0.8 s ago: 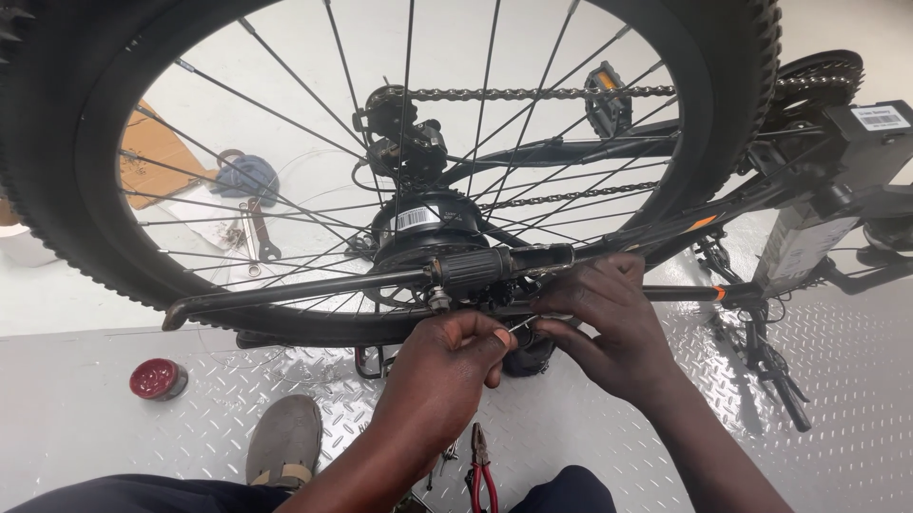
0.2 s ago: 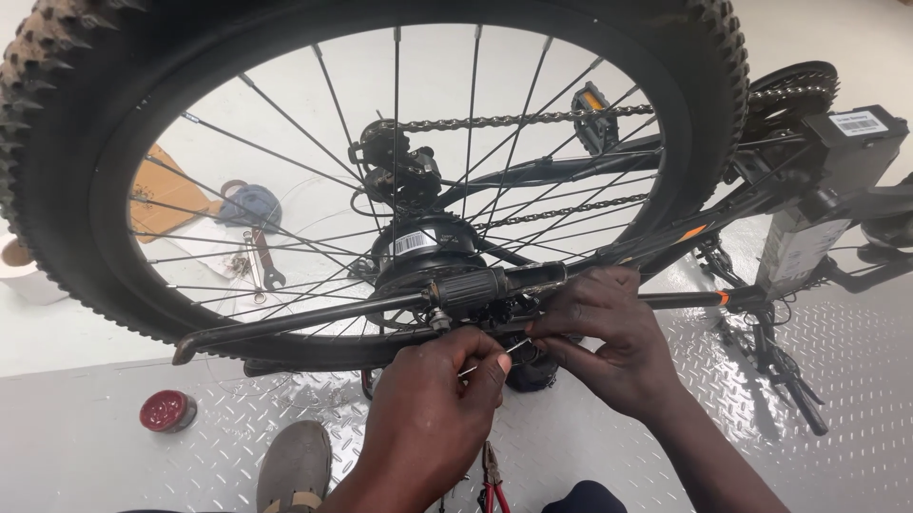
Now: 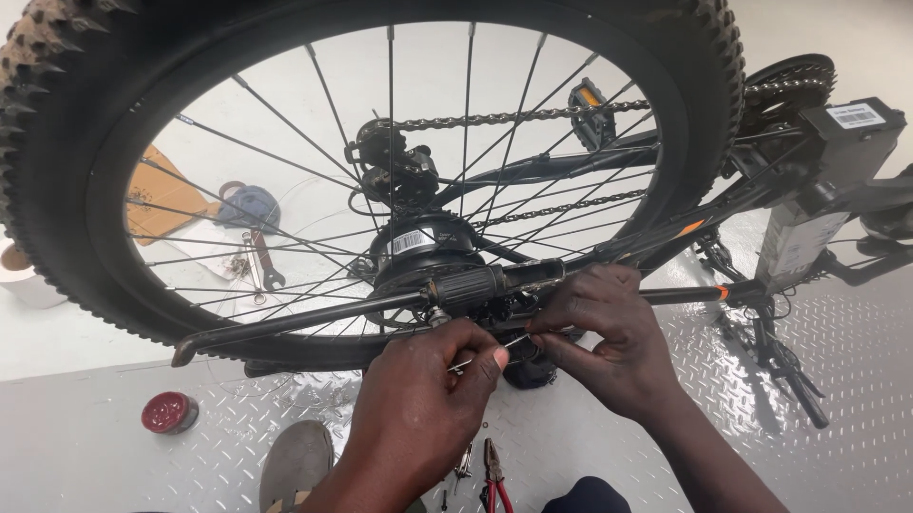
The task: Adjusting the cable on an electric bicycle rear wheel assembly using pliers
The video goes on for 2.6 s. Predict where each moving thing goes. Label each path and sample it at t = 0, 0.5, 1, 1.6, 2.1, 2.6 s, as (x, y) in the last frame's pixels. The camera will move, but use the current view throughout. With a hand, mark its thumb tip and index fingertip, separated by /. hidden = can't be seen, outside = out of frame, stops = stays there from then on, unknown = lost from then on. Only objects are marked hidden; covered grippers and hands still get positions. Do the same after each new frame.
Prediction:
thin metal cable with black housing: (516, 342) (529, 367) (560, 329) (548, 330) (541, 325) (535, 326)
left hand: (501, 356)/(501, 367) (475, 382)/(454, 378) (482, 390)/(462, 379) (494, 389)/(474, 379) (508, 395)/(492, 384) (501, 399)/(485, 387)
right hand: (527, 336)/(532, 336) (561, 361)/(561, 367) (650, 323)/(658, 335) (615, 286)/(628, 307) (591, 298)/(600, 308) (593, 295)/(593, 301)

